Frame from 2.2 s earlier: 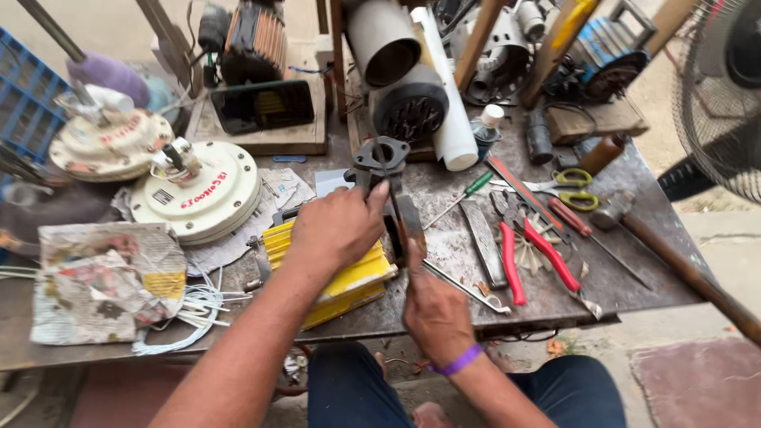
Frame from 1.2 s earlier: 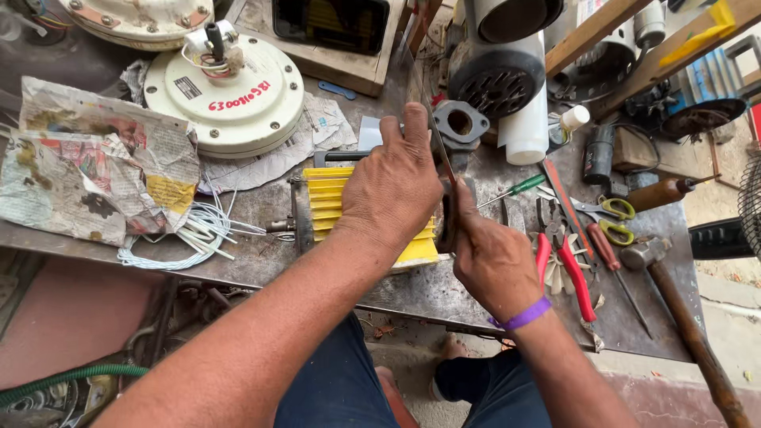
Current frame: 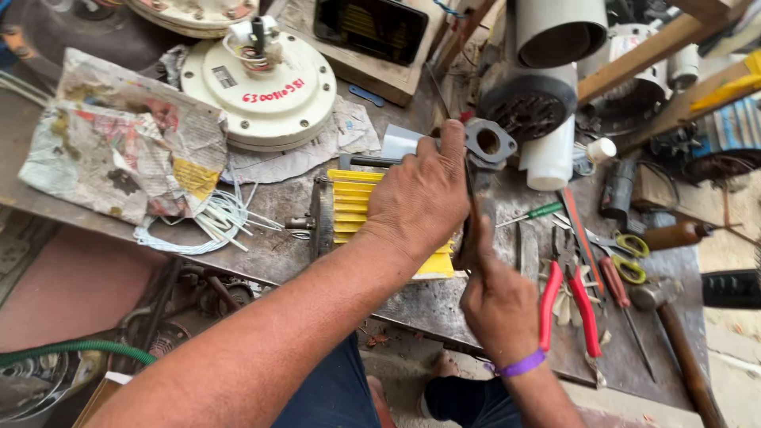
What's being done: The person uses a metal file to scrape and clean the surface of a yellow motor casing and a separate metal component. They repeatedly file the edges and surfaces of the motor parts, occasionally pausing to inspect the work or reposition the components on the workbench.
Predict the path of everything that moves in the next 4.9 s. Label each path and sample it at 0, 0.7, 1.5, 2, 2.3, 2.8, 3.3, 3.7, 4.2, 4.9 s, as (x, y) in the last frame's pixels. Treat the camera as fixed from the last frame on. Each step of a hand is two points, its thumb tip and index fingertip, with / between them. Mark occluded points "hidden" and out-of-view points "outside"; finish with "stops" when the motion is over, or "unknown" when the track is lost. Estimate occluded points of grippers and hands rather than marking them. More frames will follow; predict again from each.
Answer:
metal file with orange handle: (471, 196) (480, 182) (481, 203) (465, 181) (477, 190) (470, 183) (479, 197) (474, 217) (498, 203) (478, 200)
left hand: (450, 176)/(441, 114) (463, 177)/(446, 118) (458, 176)/(448, 127) (454, 180)/(451, 130) (460, 184)/(455, 135) (452, 182)/(449, 124) (453, 198)/(449, 145) (468, 171)/(449, 127) (489, 178)/(450, 138) (488, 173)/(450, 141)
right hand: (478, 255)/(488, 204) (477, 254)/(493, 202) (490, 260)/(492, 210) (496, 256)/(480, 204) (496, 245)/(485, 198) (486, 255)/(481, 203) (480, 268)/(492, 217) (466, 275)/(491, 228) (475, 276)/(499, 223) (481, 266)/(490, 219)

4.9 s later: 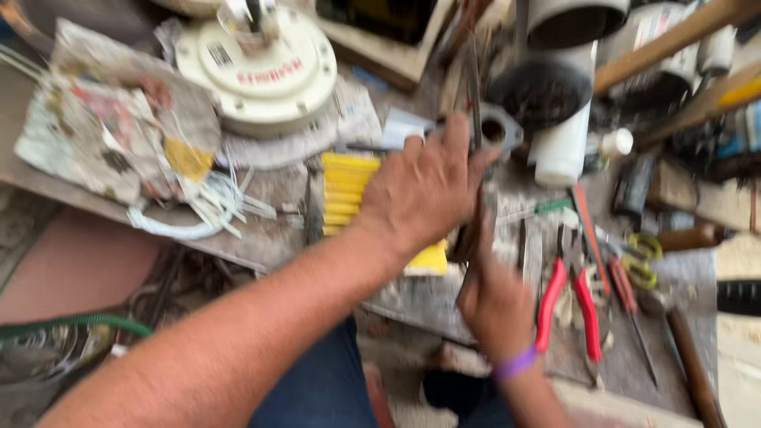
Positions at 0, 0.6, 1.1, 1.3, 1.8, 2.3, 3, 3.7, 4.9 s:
yellow finned motor: (386, 214) (390, 210) (387, 213) (392, 217) (390, 218) (393, 230) (381, 215) (377, 210) (382, 222)
metal file with orange handle: (479, 190) (476, 211) (476, 194) (491, 162) (476, 206) (485, 220) (479, 195) (479, 175) (473, 218)
left hand: (488, 161)/(450, 125) (490, 147)/(446, 95) (496, 159)/(454, 108) (501, 177)/(456, 116) (506, 177)/(463, 102) (497, 180)/(455, 107) (494, 168)/(453, 99) (490, 164)/(447, 93) (486, 156)/(450, 94)
right hand: (479, 259)/(491, 211) (480, 263)/(489, 201) (477, 254)/(488, 202) (489, 243)/(497, 194) (468, 265)/(478, 211) (470, 268)/(481, 212) (489, 248)/(477, 199) (491, 243)/(479, 189) (476, 266)/(474, 202)

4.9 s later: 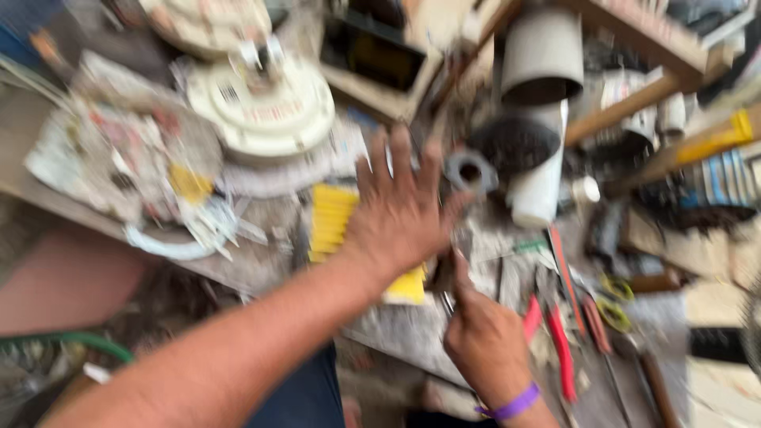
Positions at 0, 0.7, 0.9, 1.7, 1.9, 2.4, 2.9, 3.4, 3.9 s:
yellow finned motor: (371, 244) (384, 201) (393, 201) (395, 233) (389, 247) (403, 276) (387, 292) (367, 222) (365, 181)
metal file with orange handle: (455, 244) hidden hidden (481, 239) (465, 264) outside outside (484, 356) (436, 268)
left hand: (466, 188)/(434, 133) (439, 206)/(427, 203) (444, 206)/(432, 199) (463, 178)/(447, 141) (478, 196)/(452, 154) (388, 332)/(439, 231) (367, 304)/(424, 230) (332, 212)/(397, 147) (337, 169)/(389, 127)
right hand: (457, 289)/(456, 229) (445, 236)/(455, 197) (444, 250)/(455, 212) (443, 299)/(479, 266) (436, 319)/(464, 282) outside outside (488, 285)/(503, 252) (422, 215)/(432, 182)

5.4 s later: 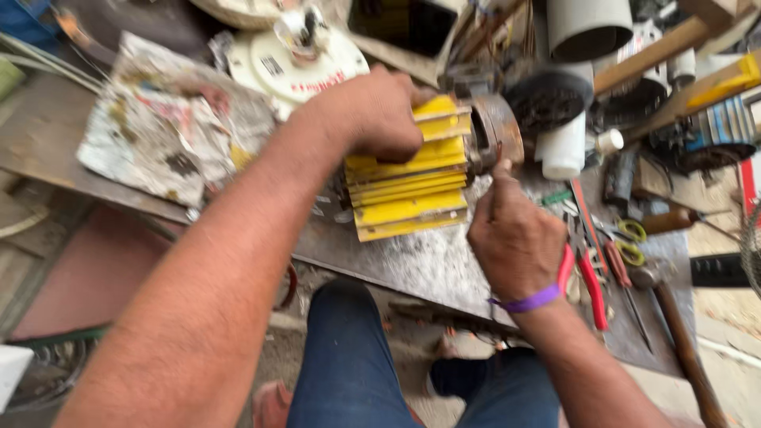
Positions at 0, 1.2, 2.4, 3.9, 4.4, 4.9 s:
metal file with orange handle: (497, 244) (475, 254) (489, 259) (496, 253) (497, 233) (497, 242)
left hand: (385, 147)/(430, 94) (383, 141)/(425, 89) (388, 153)/(429, 101) (385, 147)/(419, 112) (381, 148)/(416, 105) (384, 151)/(409, 114)
right hand: (490, 187)/(497, 157) (474, 187)/(485, 158) (485, 191)/(490, 158) (492, 169)/(502, 133) (488, 159)/(492, 138) (493, 153)/(496, 131)

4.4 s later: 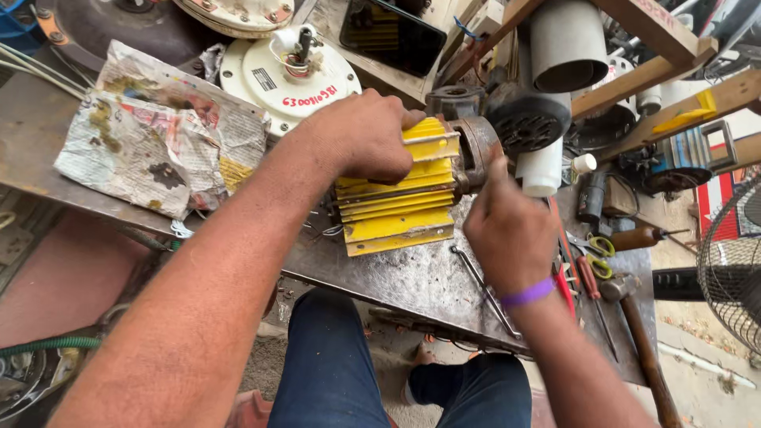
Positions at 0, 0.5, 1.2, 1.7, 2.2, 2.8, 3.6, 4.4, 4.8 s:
yellow finned motor: (401, 183) (405, 183) (406, 180) (407, 193) (406, 182) (408, 194) (408, 194) (406, 182) (415, 214)
metal file with orange handle: (491, 256) (490, 265) (492, 256) (502, 268) (499, 264) (488, 291) (501, 278) (508, 260) hidden
left hand: (386, 167)/(420, 127) (388, 170)/(412, 134) (385, 167)/(419, 128) (389, 178)/(427, 132) (385, 174)/(421, 128) (386, 171)/(427, 116) (389, 173)/(427, 123) (394, 171)/(431, 120) (376, 204)/(413, 151)
right hand: (487, 185)/(491, 165) (491, 180)/(495, 158) (495, 184)/(503, 155) (492, 207)/(509, 170) (493, 200)/(511, 161) (483, 213)/(497, 177) (500, 204)/(514, 166) (504, 181)/(515, 150) (508, 261)/(529, 232)

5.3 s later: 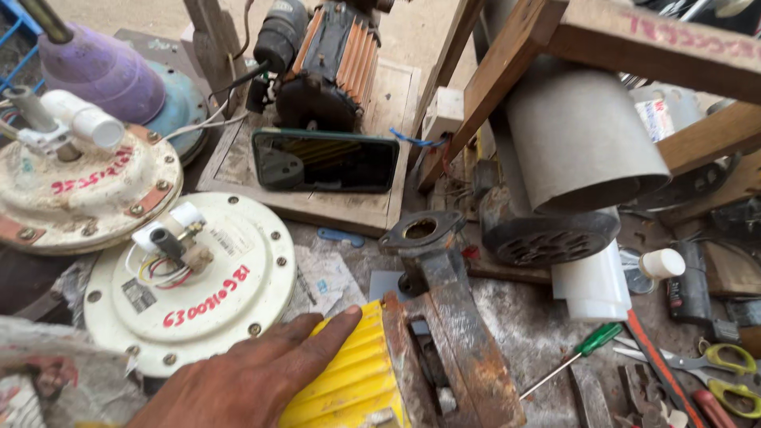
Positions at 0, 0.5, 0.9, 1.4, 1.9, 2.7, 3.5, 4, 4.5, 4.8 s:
yellow finned motor: (363, 380) outside outside outside outside outside outside outside outside outside
metal file with orange handle: hidden hidden outside outside (569, 384) outside (593, 419) outside hidden hidden
grey cast-iron pump housing with oval flange: (423, 247) (423, 247) (423, 247) (423, 247) (442, 268) (525, 427) (469, 404) outside outside outside
left hand: (319, 417)/(337, 316) outside/(339, 328) outside/(393, 400) outside outside outside outside outside outside outside

